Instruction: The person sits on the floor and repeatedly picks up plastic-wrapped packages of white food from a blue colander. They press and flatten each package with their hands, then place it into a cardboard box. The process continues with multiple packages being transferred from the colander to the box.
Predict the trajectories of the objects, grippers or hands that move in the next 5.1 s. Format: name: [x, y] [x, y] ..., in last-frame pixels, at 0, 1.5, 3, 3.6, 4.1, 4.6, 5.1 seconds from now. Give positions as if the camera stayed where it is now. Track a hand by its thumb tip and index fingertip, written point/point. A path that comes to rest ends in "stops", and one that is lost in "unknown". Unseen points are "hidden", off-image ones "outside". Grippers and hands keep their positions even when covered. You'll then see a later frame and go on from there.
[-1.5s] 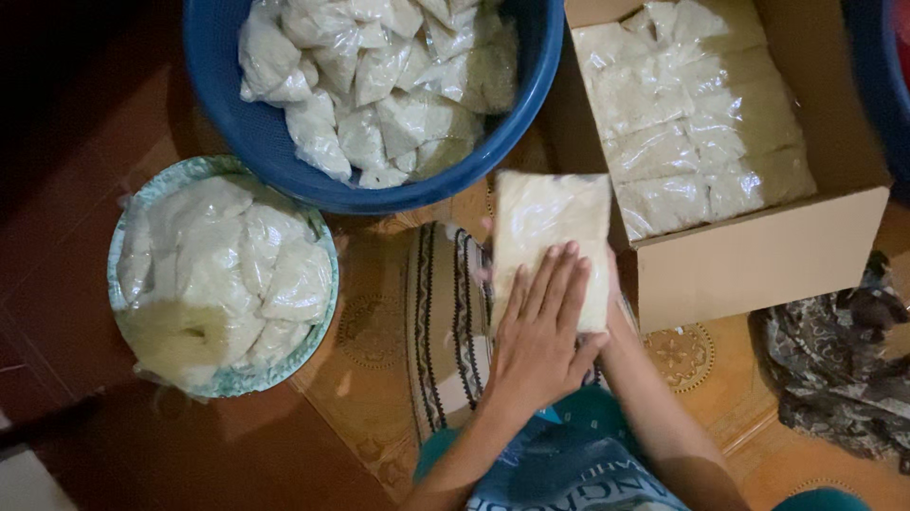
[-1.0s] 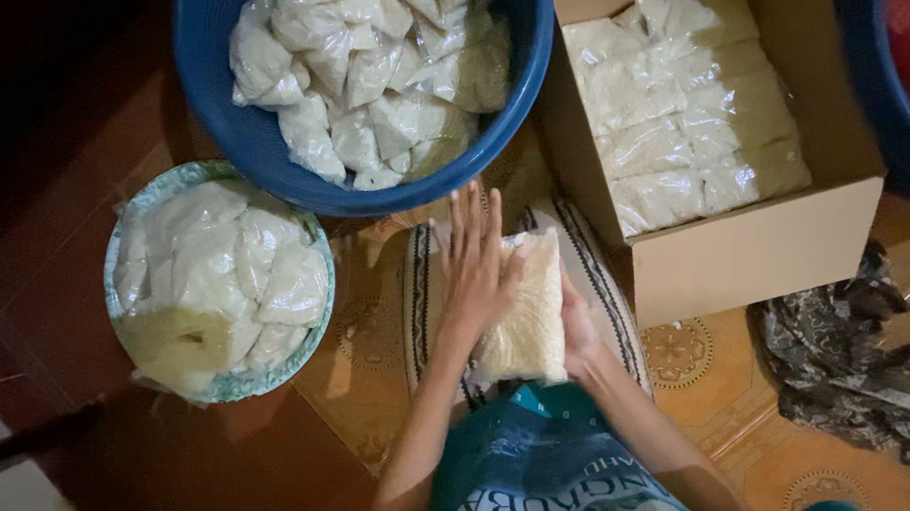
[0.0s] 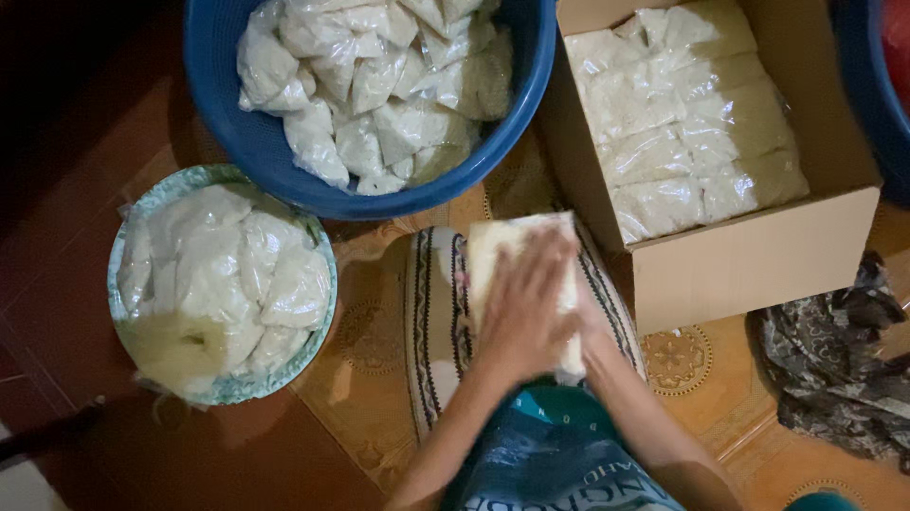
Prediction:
plastic-wrapped white food package: [526, 294] [542, 292] [500, 254] [525, 276] [577, 288] [589, 257] [678, 180]
left hand: [588, 307]/[562, 237] [613, 330]/[572, 245] [430, 248]/[496, 205] [459, 261]/[473, 236] [499, 277]/[514, 273] [505, 243]/[532, 239] [621, 155]/[622, 160]
right hand: [574, 262]/[526, 249] [600, 262]/[552, 228] [552, 236]/[568, 194] [575, 260]/[570, 252] [624, 238]/[599, 242] [657, 232]/[628, 222] [731, 154]/[739, 136]

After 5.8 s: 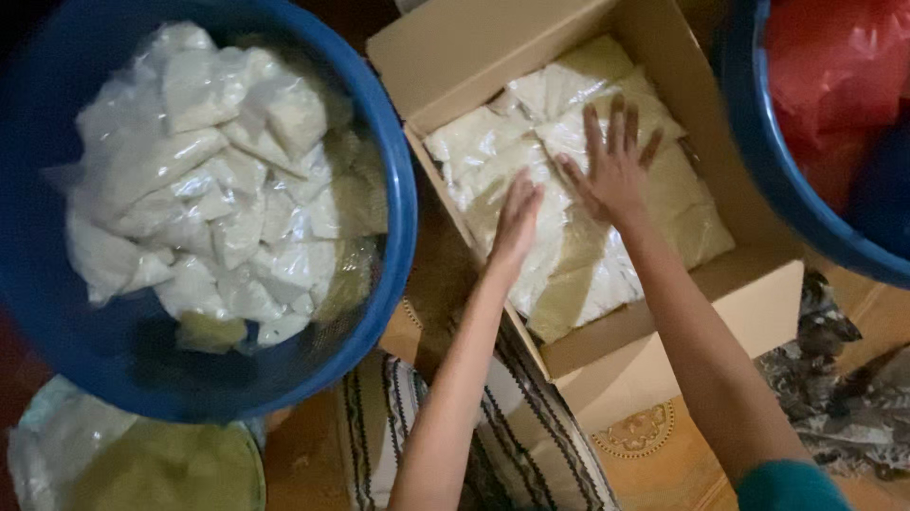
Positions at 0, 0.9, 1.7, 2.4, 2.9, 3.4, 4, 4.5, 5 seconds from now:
plastic-wrapped white food package: hidden [263, 272] [271, 245] [400, 439] [430, 463] [428, 465] [425, 471] [440, 477] [451, 432]
left hand: [539, 186]/[528, 164] [287, 269]/[278, 286] [259, 268]/[259, 251] outside/[416, 508] outside/[391, 422] outside/[392, 432] [417, 476]/[366, 400] [443, 448]/[390, 390] [401, 442]/[428, 402]
right hand: [562, 156]/[593, 105] [313, 327]/[305, 307] [349, 329]/[348, 315] [465, 355]/[382, 377] [504, 409]/[419, 399] [492, 414]/[422, 391] [484, 431]/[412, 426] [475, 429]/[420, 426] [446, 419]/[434, 404]

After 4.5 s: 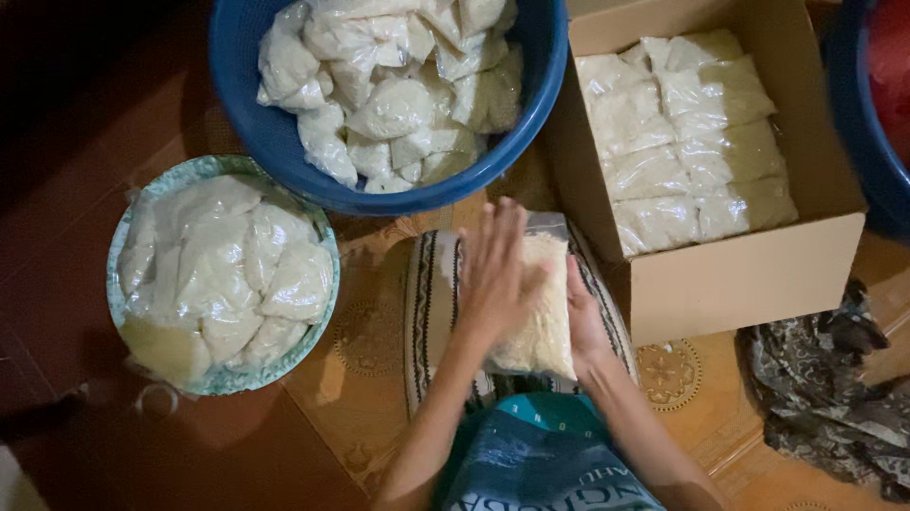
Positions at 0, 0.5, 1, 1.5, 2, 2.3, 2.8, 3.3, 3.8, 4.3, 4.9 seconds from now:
plastic-wrapped white food package: [532, 298] [539, 279] [501, 285] [517, 262] [491, 286] [411, 371] [474, 298] [517, 251] [527, 265] [531, 277] [553, 266]
left hand: [548, 263]/[514, 206] [499, 269]/[512, 268] [462, 270]/[480, 265] [499, 298]/[501, 287] [553, 325]/[571, 294] [461, 301]/[460, 266] [431, 295]/[412, 268] [493, 253]/[491, 246] [519, 280]/[508, 259] [515, 283]/[495, 263] [618, 324]/[576, 239]
right hand: [571, 262]/[517, 262] [546, 254]/[528, 254] [519, 307]/[521, 293] [530, 264]/[539, 256] [559, 237]/[494, 246] [438, 378]/[427, 329] [481, 301]/[492, 299] [549, 248]/[532, 244] [547, 262]/[543, 251] [564, 241]/[514, 241] [594, 226]/[539, 206]

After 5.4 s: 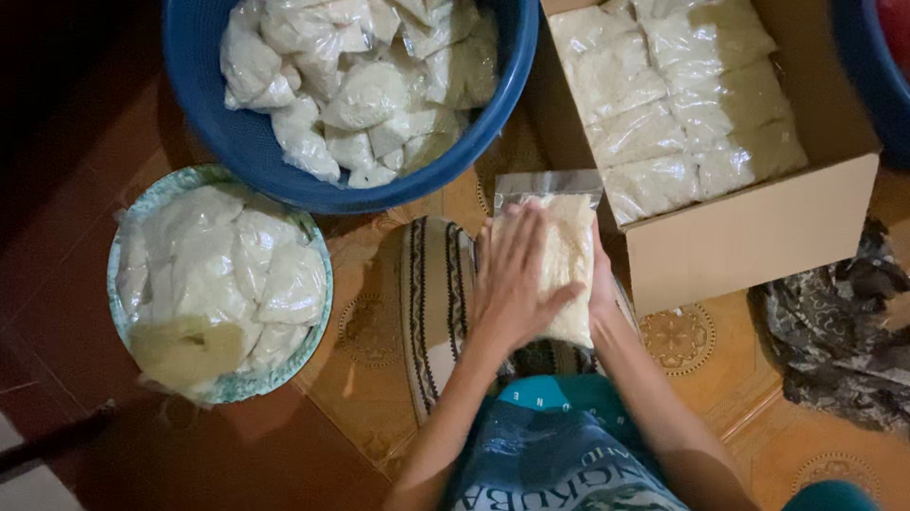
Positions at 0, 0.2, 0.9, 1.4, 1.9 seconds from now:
left hand: [580, 286]/[534, 211] [588, 292]/[542, 220] [613, 313]/[583, 233] [577, 285]/[535, 226] [511, 251]/[501, 225]
right hand: [594, 221]/[542, 212] [597, 226]/[545, 215] [586, 223]/[522, 214] [603, 224]/[555, 213] [610, 218]/[544, 210]

